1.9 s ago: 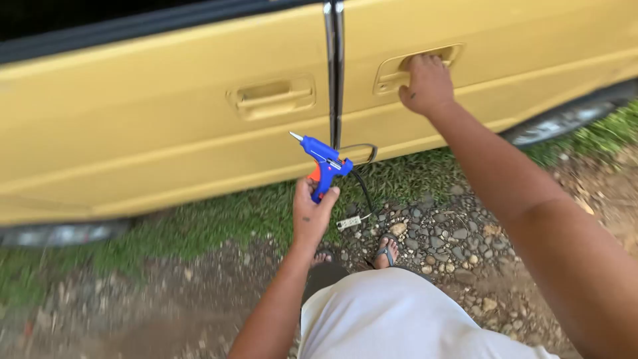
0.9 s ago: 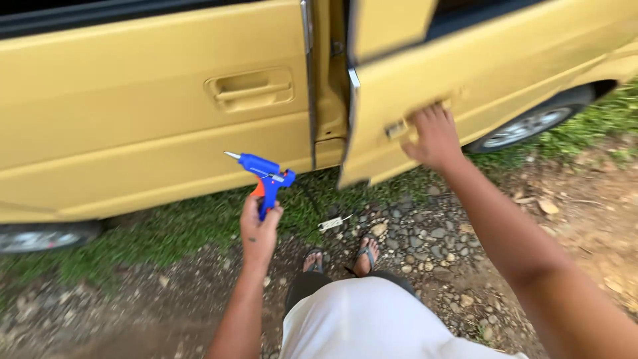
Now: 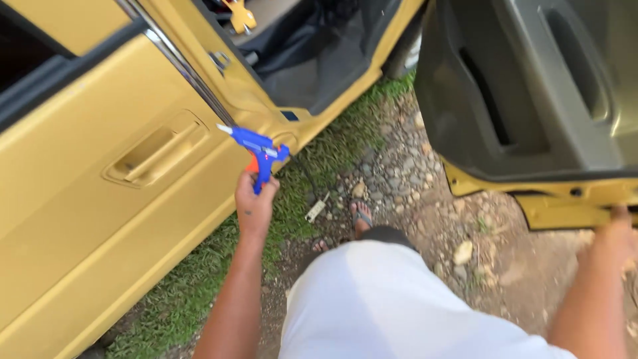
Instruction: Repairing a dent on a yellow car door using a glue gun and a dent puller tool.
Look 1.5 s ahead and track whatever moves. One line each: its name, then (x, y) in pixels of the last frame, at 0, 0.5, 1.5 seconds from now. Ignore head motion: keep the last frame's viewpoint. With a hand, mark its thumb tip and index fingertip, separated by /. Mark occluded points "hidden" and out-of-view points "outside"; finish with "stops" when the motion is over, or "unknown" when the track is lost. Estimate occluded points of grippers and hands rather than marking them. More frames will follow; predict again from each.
blue hot glue gun: (260, 151) (278, 137) (333, 50)
yellow front car door: (538, 110) (536, 112) outside
left hand: (273, 181)/(268, 177) (291, 172)/(283, 163) (341, 79)/(332, 72)
right hand: (605, 192)/(615, 180) (588, 170)/(602, 186) (349, 33)/(339, 35)

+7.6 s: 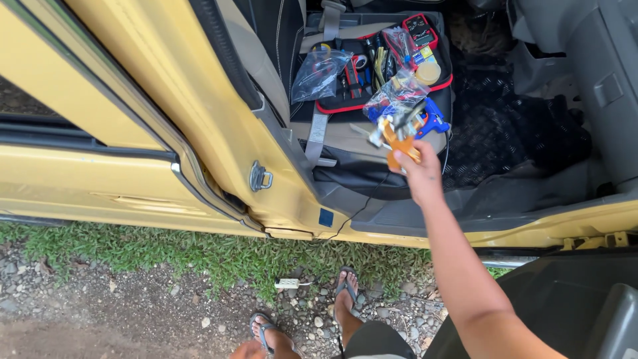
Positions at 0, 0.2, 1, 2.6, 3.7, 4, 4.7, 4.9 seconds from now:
yellow front car door: (563, 309) (563, 309) (563, 309) (563, 309) (554, 237) (541, 222) (352, 239) (352, 239)
gold dent puller tool: (401, 148) (396, 176) (269, 287) (228, 306) (167, 291) (155, 290) (158, 306) (134, 319)
left hand: (272, 340)/(267, 332) (285, 316)/(282, 305) (283, 324)/(283, 291) (227, 325)/(238, 316) (169, 312)/(182, 296) (159, 310)/(172, 295) (169, 331)/(173, 311) (148, 339)/(157, 322)
right hand: (396, 154)/(404, 145) (394, 179)/(400, 169) (271, 309)/(284, 292) outside (361, 197)/(415, 184) (355, 175)/(413, 158) (231, 322)/(238, 288) outside/(179, 320)

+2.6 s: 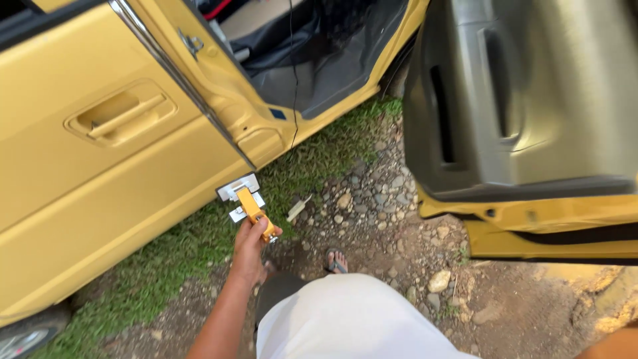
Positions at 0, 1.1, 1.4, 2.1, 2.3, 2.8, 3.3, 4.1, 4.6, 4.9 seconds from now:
yellow front car door: (523, 130) outside outside (157, 173) stops
gold dent puller tool: (254, 210) (199, 250) (188, 249) (197, 229) (185, 242) (182, 276) (141, 298) (30, 306) outside outside
left hand: (264, 221)/(267, 216) (213, 258)/(214, 248) (203, 257)/(205, 246) (220, 235)/(213, 229) (208, 242)/(205, 236) (202, 287)/(195, 274) outside/(130, 345) outside outside outside
right hand: (602, 254)/(596, 266) (279, 20)/outside (263, 10)/outside (264, 210)/(251, 190) (250, 267)/(222, 230) (214, 297)/(184, 271) (150, 314)/(150, 303) (50, 310)/(62, 299) outside outside

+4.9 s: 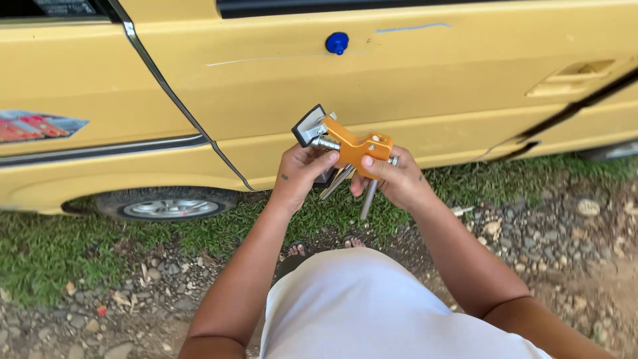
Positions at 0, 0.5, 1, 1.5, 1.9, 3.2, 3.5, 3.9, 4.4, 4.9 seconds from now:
gold dent puller tool: (355, 152) (359, 155) (371, 151) (376, 162) (391, 164) (444, 154) stops
left hand: (333, 156)/(334, 147) (336, 151)/(339, 147) (347, 144)/(347, 139) (352, 162)/(351, 151) (342, 170)/(343, 142) (335, 62)/(346, 66) (339, 85)/(329, 66) (340, 78)/(328, 54) (332, 77)/(320, 55) (331, 77)/(321, 56)
right hand: (366, 159)/(353, 156) (378, 160)/(356, 159) (385, 176)/(358, 160) (374, 186)/(357, 181) (394, 185)/(376, 173) (442, 175)/(428, 157) stops

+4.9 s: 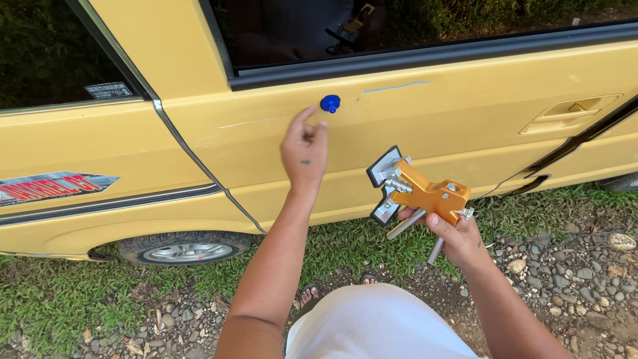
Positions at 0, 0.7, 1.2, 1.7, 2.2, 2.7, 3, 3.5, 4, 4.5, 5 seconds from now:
gold dent puller tool: (430, 196) (427, 195) (431, 195) (427, 194) (436, 198) (437, 203) (444, 203) (442, 195) (431, 193) (430, 198) (426, 187)
left hand: (325, 126)/(316, 109) (326, 116)/(334, 119) (329, 110)/(338, 115) (326, 106)/(341, 111) (326, 106)/(337, 112) (329, 104)/(342, 107) (328, 104)/(339, 110) (328, 107)/(341, 111) (327, 105)/(341, 108) (324, 107)/(338, 109) (361, 189)/(365, 180)
right hand: (430, 218)/(416, 200) (428, 217)/(414, 200) (432, 215)/(416, 198) (428, 216)/(413, 199) (437, 218)/(422, 199) (438, 225)/(423, 207) (445, 224)/(430, 206) (441, 217)/(426, 200) (433, 216)/(419, 197) (431, 219)/(415, 203) (420, 207)/(408, 195)

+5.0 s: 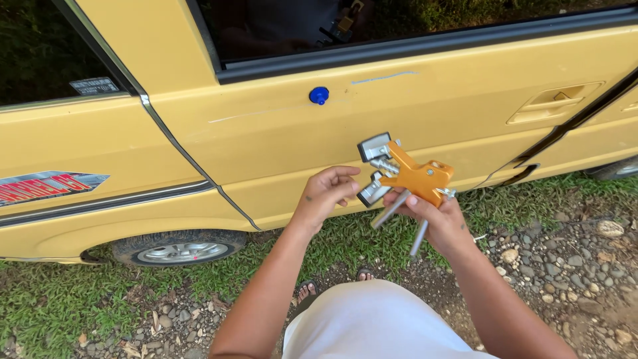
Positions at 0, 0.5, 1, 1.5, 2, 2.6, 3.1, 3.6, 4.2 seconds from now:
gold dent puller tool: (417, 177) (399, 168) (355, 188) (341, 204) (384, 217) (395, 215) (397, 212) (395, 214) (383, 209)
left hand: (352, 181)/(357, 172) (333, 179)/(336, 159) (320, 165)/(322, 149) (310, 174)/(308, 170) (318, 103)/(329, 107) (315, 98)/(327, 100) (316, 108)/(328, 111) (351, 243)/(353, 243) (351, 225)/(354, 224)
right hand: (410, 197)/(399, 186) (398, 186)/(376, 179) (372, 209)/(360, 180) (372, 225)/(351, 194) (399, 239)/(392, 211) (402, 236)/(401, 211) (400, 233)/(401, 210) (396, 235)/(398, 214) (383, 231)/(386, 211)

